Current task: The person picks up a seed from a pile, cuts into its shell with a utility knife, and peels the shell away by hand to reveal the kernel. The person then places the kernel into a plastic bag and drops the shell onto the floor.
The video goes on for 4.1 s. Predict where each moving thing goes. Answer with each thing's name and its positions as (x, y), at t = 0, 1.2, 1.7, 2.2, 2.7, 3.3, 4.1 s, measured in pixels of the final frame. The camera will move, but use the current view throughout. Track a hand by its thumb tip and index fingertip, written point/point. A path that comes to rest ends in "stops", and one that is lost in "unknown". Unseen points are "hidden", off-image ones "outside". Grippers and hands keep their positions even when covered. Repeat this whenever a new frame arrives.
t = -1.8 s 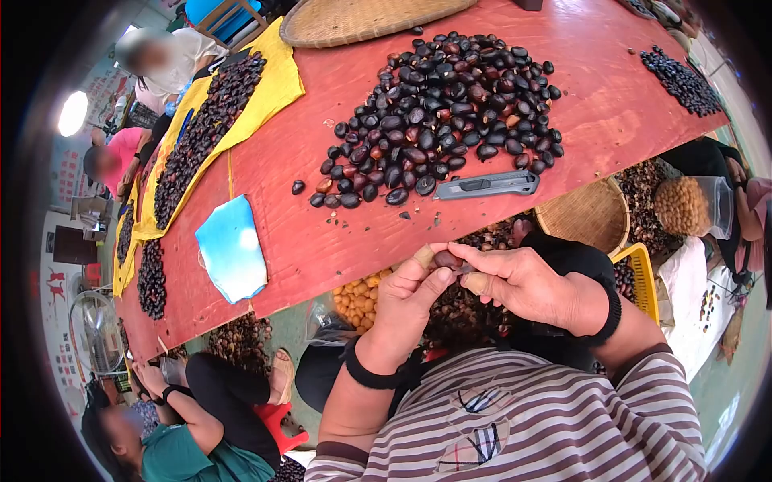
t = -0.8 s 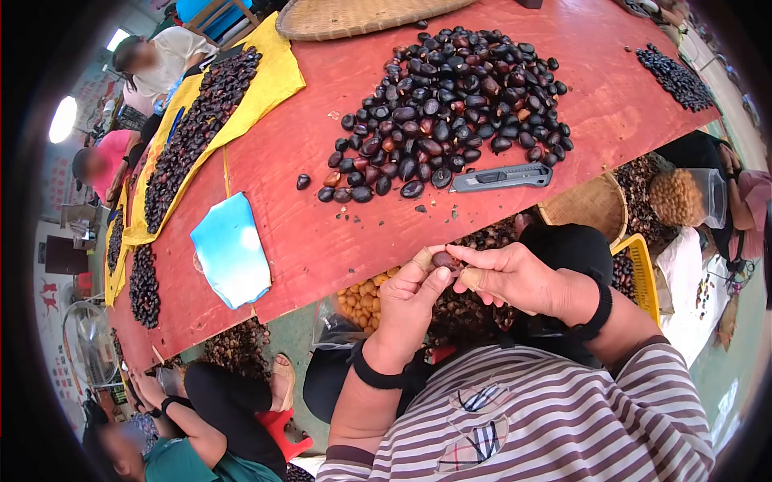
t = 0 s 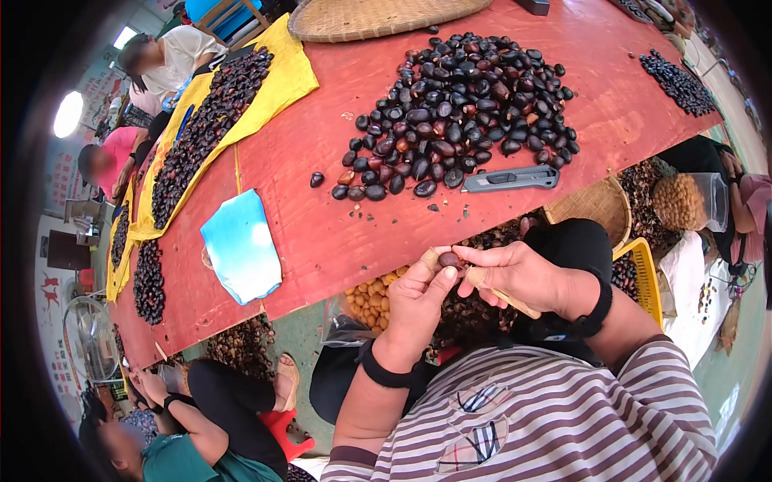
reddish-brown seed with yellow kernel: (450, 260) (499, 258) (505, 249) (504, 251) (503, 245) (511, 250) (513, 257)
small wooden-handled peeling tool: (509, 299) (543, 291) hidden hidden hidden hidden hidden
left hand: (453, 270)/(457, 252) (501, 268)/(501, 247) (511, 259)/(512, 241) (504, 261)/(505, 244) (507, 253)/(508, 237) (519, 253)/(521, 250) (521, 262)/(522, 257)
right hand: (471, 274)/(451, 252) (523, 272)/(502, 253) (514, 259)/(501, 241) (525, 263)/(505, 247) (515, 252)/(504, 239) (529, 261)/(512, 249) (527, 261)/(509, 250)

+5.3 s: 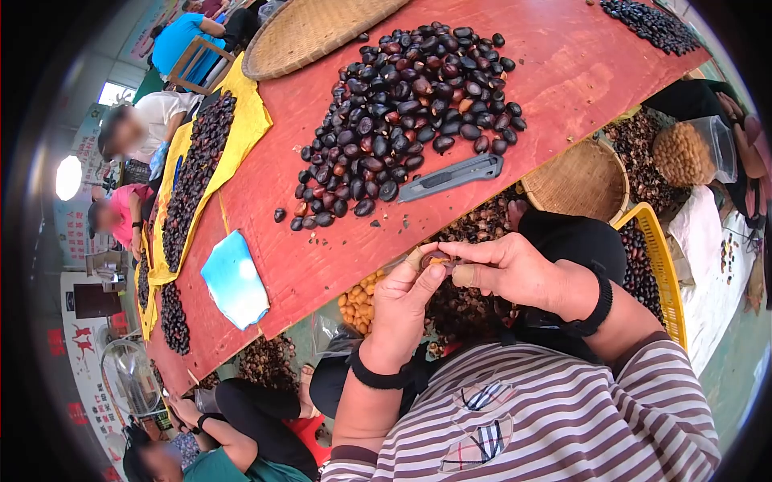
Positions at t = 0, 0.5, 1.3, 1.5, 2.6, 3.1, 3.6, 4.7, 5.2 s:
reddish-brown seed with yellow kernel: (437, 260) (445, 259) (447, 262) (448, 262) (445, 314) (451, 284) (435, 268) (442, 266) (441, 270)
small wooden-handled peeling tool: hidden hidden hidden (495, 278) hidden (465, 247) (454, 269) hidden hidden
left hand: (437, 268)/(440, 246) (447, 269)/(447, 248) (450, 271)/(448, 249) (450, 272)/(450, 251) (454, 324)/(462, 321) (458, 295)/(462, 272) (440, 278)/(443, 252) (451, 275)/(454, 261) (451, 284)/(451, 264)
right hand: (457, 277)/(441, 249) (465, 263)/(451, 247) (468, 267)/(449, 250) (463, 262)/(445, 254) (467, 318)/(442, 307) (476, 258)/(459, 230) (461, 282)/(439, 255) (461, 268)/(446, 254) (461, 266)/(447, 262)

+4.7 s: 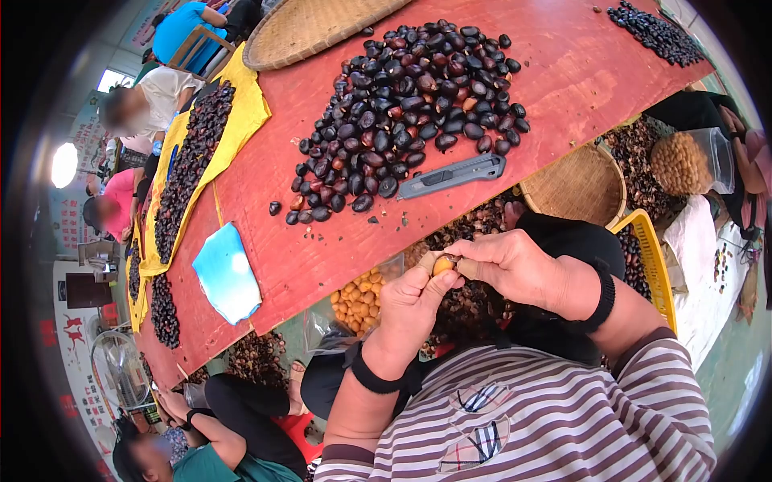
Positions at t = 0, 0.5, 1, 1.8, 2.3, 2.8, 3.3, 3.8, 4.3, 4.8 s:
reddish-brown seed with yellow kernel: (443, 265) (441, 270) (453, 295) (461, 326) (456, 320) (451, 314) (446, 309) (443, 300) (428, 296) (429, 289)
small wooden-handled peeling tool: hidden hidden hidden hidden hidden hidden hidden hidden (475, 247) (449, 291)
left hand: (451, 275)/(454, 261) (451, 284)/(451, 264) (455, 304)/(466, 300) (467, 339)/(471, 335) (474, 340)/(469, 341) (461, 307)/(469, 307) (460, 319)/(467, 309) (456, 313)/(462, 297) (431, 304)/(436, 280) (424, 292)/(437, 271)
right hand: (462, 268)/(447, 253) (462, 266)/(447, 261) (476, 299)/(452, 286) (483, 336)/(458, 327) (481, 329)/(463, 325) (470, 305)/(449, 299) (465, 312)/(448, 308) (461, 294)/(443, 290) (475, 250)/(463, 228) (450, 301)/(428, 279)

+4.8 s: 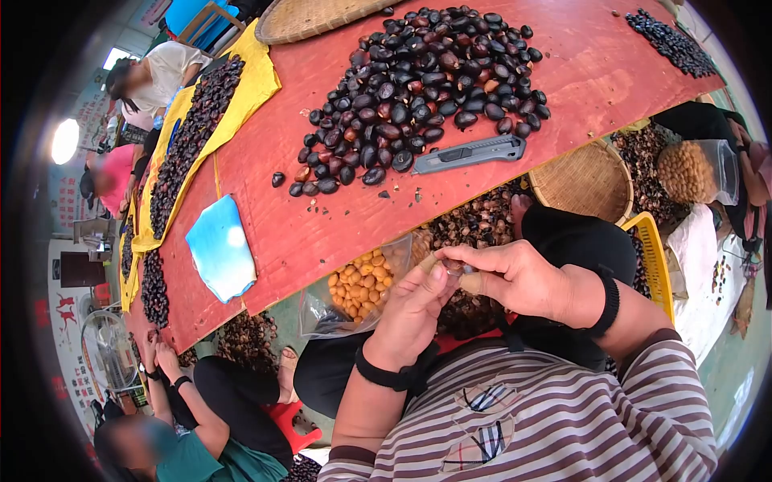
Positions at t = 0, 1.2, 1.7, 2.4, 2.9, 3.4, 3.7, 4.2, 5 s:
glossy black seed with yellow kernel: (374, 175) (374, 175) (378, 181) (369, 213) (369, 212) (376, 210) (377, 208) (370, 215) (431, 259)
gray utility knife: (469, 154) (459, 157) (467, 167) (412, 205) (413, 201) (422, 199) (435, 198) (434, 170) (445, 166)
small wooden-handled peeling tool: (467, 270) (486, 147) (464, 171) (430, 209) (430, 206) (441, 205) (453, 204) (454, 225) (455, 264)
left hand: (440, 269)/(453, 250) (359, 232)/(350, 215) (380, 196)/(367, 177) (383, 225)/(375, 204) (382, 225)/(375, 204) (382, 222)/(375, 202) (379, 221)/(374, 201) (375, 226)/(368, 203) (439, 275)/(432, 240)
right hand: (467, 281)/(445, 255) (490, 161)/(481, 140) (491, 178)/(484, 161) (444, 198)/(407, 189) (445, 193)/(410, 185) (459, 194)/(424, 184) (472, 192)/(434, 182) (453, 165)/(433, 126) (463, 281)/(439, 240)

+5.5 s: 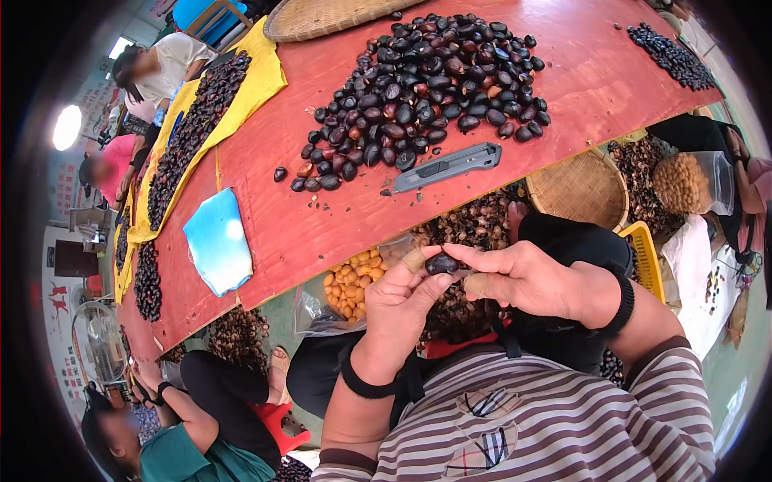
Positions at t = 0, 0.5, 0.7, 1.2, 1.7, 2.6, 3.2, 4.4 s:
glossy black seed with yellow kernel: (442, 264) (441, 260) (443, 257) (435, 250) (457, 266) (468, 290) (466, 273) (455, 266)
small wooden-handled peeling tool: (464, 274) hidden hidden hidden (480, 259) (527, 290) (516, 285) (480, 269)
left hand: (445, 279)/(439, 249) (444, 271)/(440, 248) (446, 270)/(441, 247) (447, 252)/(453, 244) (469, 272)/(474, 256) (476, 304)/(481, 282) (468, 285)/(465, 265) (453, 278)/(451, 251)
right hand: (473, 289)/(449, 255) (463, 273)/(449, 248) (462, 270)/(450, 246) (463, 262)/(448, 243) (485, 272)/(465, 258) (491, 288)/(471, 283) (489, 262)/(468, 254) (483, 286)/(463, 254)

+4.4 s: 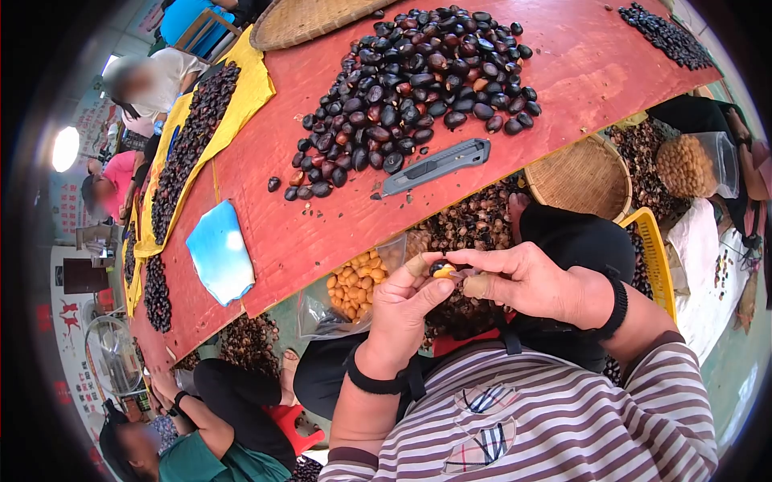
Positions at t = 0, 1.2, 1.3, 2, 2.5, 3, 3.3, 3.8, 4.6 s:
small wooden-handled peeling tool: (468, 272) hidden hidden (516, 292) (475, 274) (468, 265) (468, 265) (468, 265) (497, 288)
left hand: (442, 282)/(440, 254) (447, 268)/(460, 258) (449, 270)/(461, 256) (454, 280)/(457, 258) (444, 271)/(451, 255) (453, 275)/(455, 257) (458, 279)/(459, 261) (453, 274)/(453, 253) (461, 290)/(465, 268)
right hand: (472, 289)/(451, 257) (472, 275)/(460, 249) (472, 275)/(461, 251) (480, 272)/(459, 260) (476, 287)/(454, 263) (468, 278)/(448, 262) (467, 278)/(448, 263) (462, 276)/(450, 259) (471, 281)/(458, 276)

